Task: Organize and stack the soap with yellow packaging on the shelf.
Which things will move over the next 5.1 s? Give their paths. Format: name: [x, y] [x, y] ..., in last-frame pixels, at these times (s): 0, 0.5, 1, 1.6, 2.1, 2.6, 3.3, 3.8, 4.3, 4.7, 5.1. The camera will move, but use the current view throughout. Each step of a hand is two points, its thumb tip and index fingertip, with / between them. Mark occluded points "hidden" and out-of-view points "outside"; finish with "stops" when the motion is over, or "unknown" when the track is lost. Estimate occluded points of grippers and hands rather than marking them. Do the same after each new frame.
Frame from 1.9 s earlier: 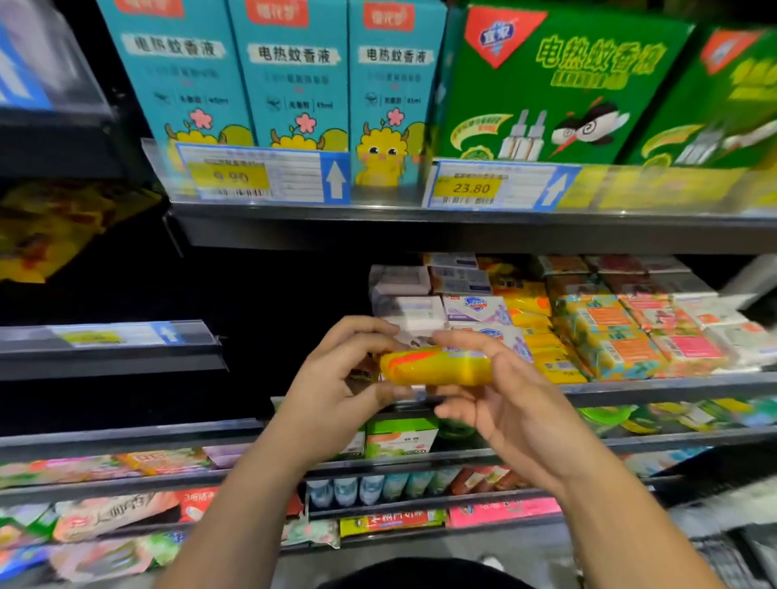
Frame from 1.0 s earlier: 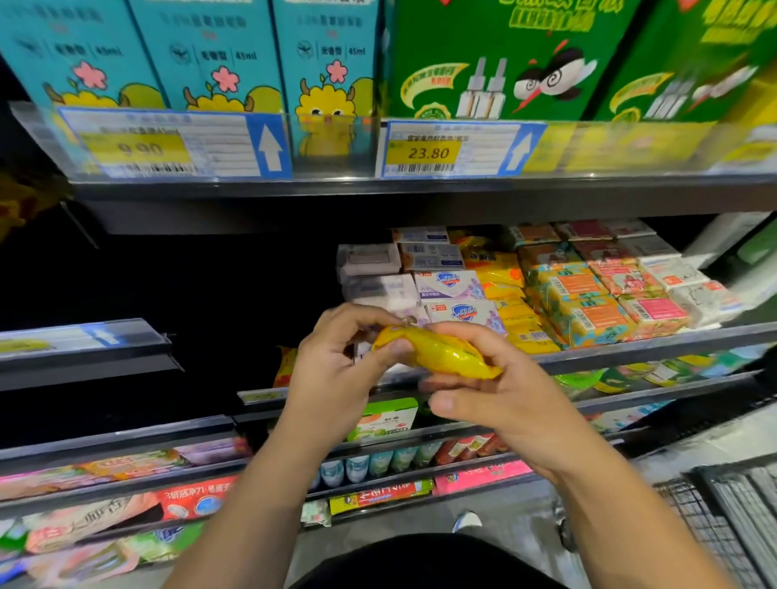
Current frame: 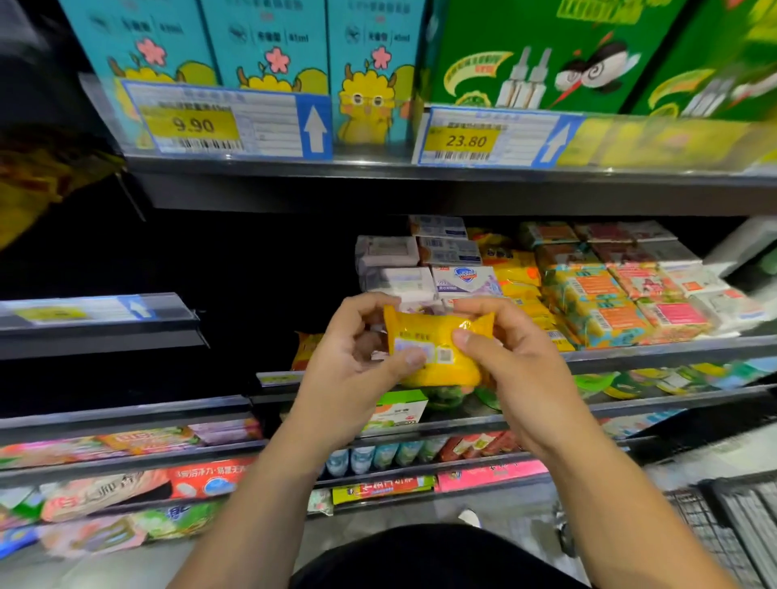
yellow sulfur soap packet: [437, 347] [437, 341] [462, 341] [447, 363] [452, 352] [369, 308] [347, 333] [333, 350] stops
yellow sulfur soap packet: hidden hidden hidden hidden hidden hidden hidden [509, 279] [519, 271] [570, 277] [582, 331]
left hand: [431, 349]/[403, 306] [428, 347]/[397, 313] [447, 363]/[424, 304] [419, 328]/[409, 323] [428, 370]/[431, 319] [364, 323]/[357, 280] [398, 287]/[398, 280] [515, 298]/[476, 260] [513, 300]/[476, 264] [548, 297]/[520, 250] [596, 351]/[606, 315]
right hand: [450, 329]/[447, 315] [435, 371]/[432, 333] [471, 359]/[475, 289] [451, 340]/[450, 346] [468, 335]/[453, 326] [439, 325]/[435, 292] [505, 305]/[499, 298] [526, 296]/[529, 283] [520, 283]/[530, 271] [587, 279]/[579, 262] [596, 301]/[588, 286]

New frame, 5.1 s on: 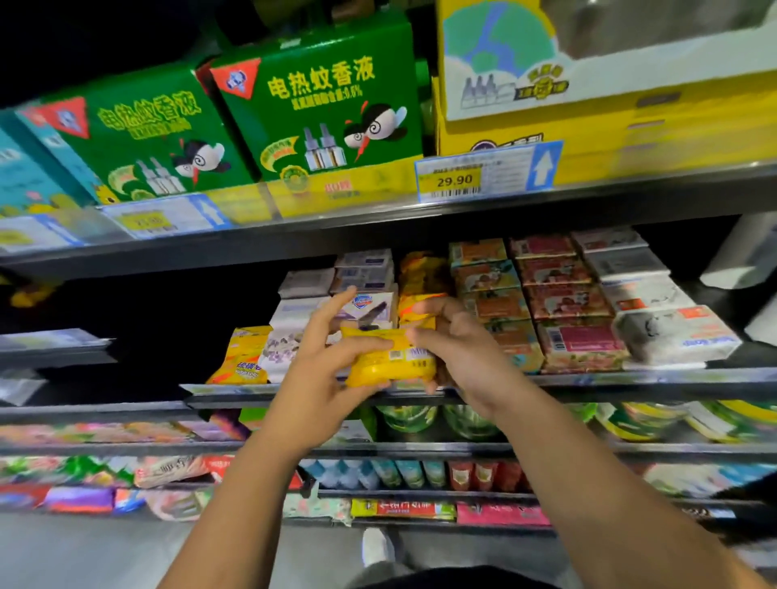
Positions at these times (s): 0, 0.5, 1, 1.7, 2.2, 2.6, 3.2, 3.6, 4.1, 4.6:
yellow sulfur soap packet: [388, 358] [382, 373] [370, 367] [380, 368] [388, 376] [360, 390] [356, 387] [340, 379] [365, 386] [353, 383]
left hand: [386, 378]/[393, 343] [389, 376]/[376, 333] [359, 358]/[355, 352] [369, 383]/[361, 350] [384, 414]/[351, 334] [352, 398]/[347, 392] [353, 407]/[343, 370] [350, 385]/[324, 346] [370, 423]/[351, 365] [327, 369]/[321, 360]
right hand: [406, 328]/[409, 313] [390, 357]/[394, 325] [377, 389]/[375, 349] [395, 389]/[385, 345] [394, 360]/[393, 339] [376, 425]/[362, 381] [387, 379]/[365, 364] [347, 417]/[349, 368] [356, 406]/[366, 331] [367, 361]/[375, 377]

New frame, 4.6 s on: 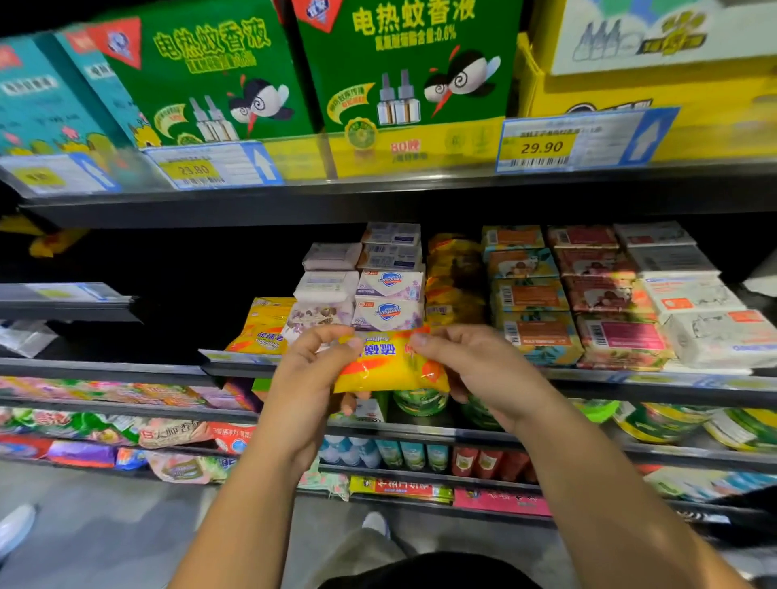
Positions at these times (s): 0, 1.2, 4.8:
yellow sulfur soap packet: [388, 362] [263, 281] [280, 288]
yellow sulfur soap packet: hidden [431, 286] [463, 285]
left hand: [364, 345]/[355, 335] [264, 297]/[257, 274] [416, 306]/[423, 241]
right hand: [407, 340]/[413, 357] [314, 293]/[324, 275] [460, 296]/[463, 264]

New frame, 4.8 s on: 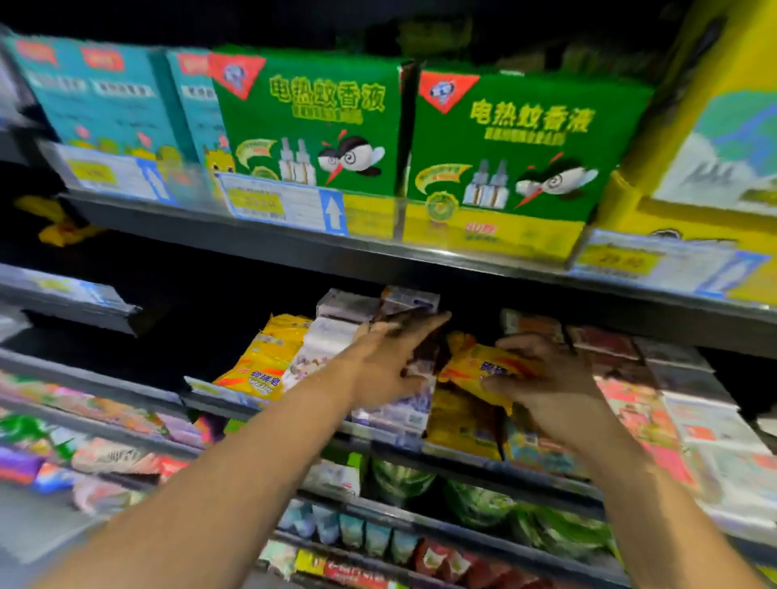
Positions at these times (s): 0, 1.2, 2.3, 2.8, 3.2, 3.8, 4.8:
yellow sulfur soap packet: [486, 368] [463, 443] [456, 478] [448, 505] [467, 477] [449, 476] [392, 445]
left hand: [432, 379]/[451, 313] [446, 434]/[434, 415] [436, 519]/[453, 440] [434, 456]/[425, 470] [444, 518]/[446, 433] [480, 486]/[461, 421] [378, 422]/[376, 430]
right hand: [481, 379]/[491, 347] [482, 470]/[457, 432] [473, 473]/[476, 434] [455, 551]/[443, 458] [505, 469]/[492, 454] [423, 524]/[425, 457] [420, 419]/[410, 428]

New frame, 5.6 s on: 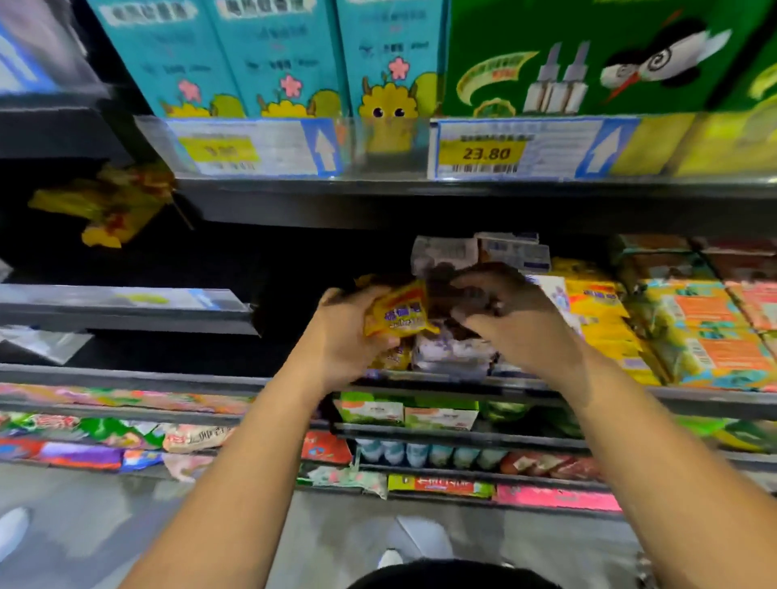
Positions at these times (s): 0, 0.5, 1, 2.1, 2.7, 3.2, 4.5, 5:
yellow sulfur soap packet: [399, 311] [388, 251] [362, 273] [383, 270] stops
yellow sulfur soap packet: hidden hidden hidden hidden hidden [588, 256] [691, 391] [665, 370]
left hand: [394, 339]/[387, 290] [378, 262]/[384, 234] [394, 297]/[387, 263] [564, 298]/[535, 254] unknown
right hand: [453, 312]/[447, 293] [445, 317]/[461, 270] [437, 315]/[458, 268] [605, 293]/[595, 252] unknown

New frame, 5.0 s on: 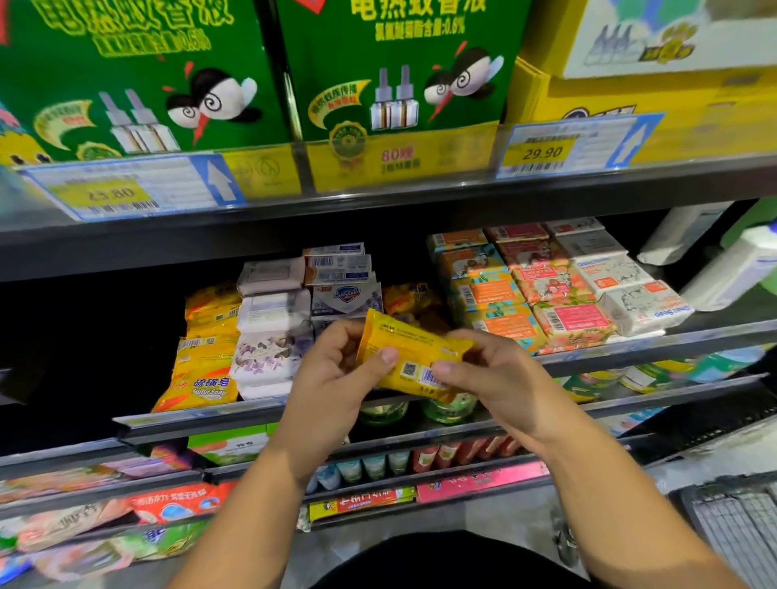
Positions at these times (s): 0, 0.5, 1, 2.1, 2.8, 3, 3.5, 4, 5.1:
yellow sulfur soap packet: [410, 357] [406, 346] [416, 359] [390, 344] [393, 350] [398, 349] [334, 344] [264, 340] [214, 298]
left hand: [391, 352]/[391, 332] [393, 347]/[381, 330] [405, 377]/[408, 325] [374, 345]/[368, 325] [400, 359]/[381, 311] [398, 379]/[371, 316] [315, 360]/[308, 325] [261, 363]/[260, 337] [225, 318]/[215, 285]
right hand: [424, 368]/[423, 349] [452, 345]/[412, 334] [441, 339]/[434, 324] [404, 382]/[408, 329] [395, 393]/[405, 341] [414, 362]/[431, 297] [348, 337]/[354, 327] [299, 328]/[287, 320] [269, 324]/[291, 284]

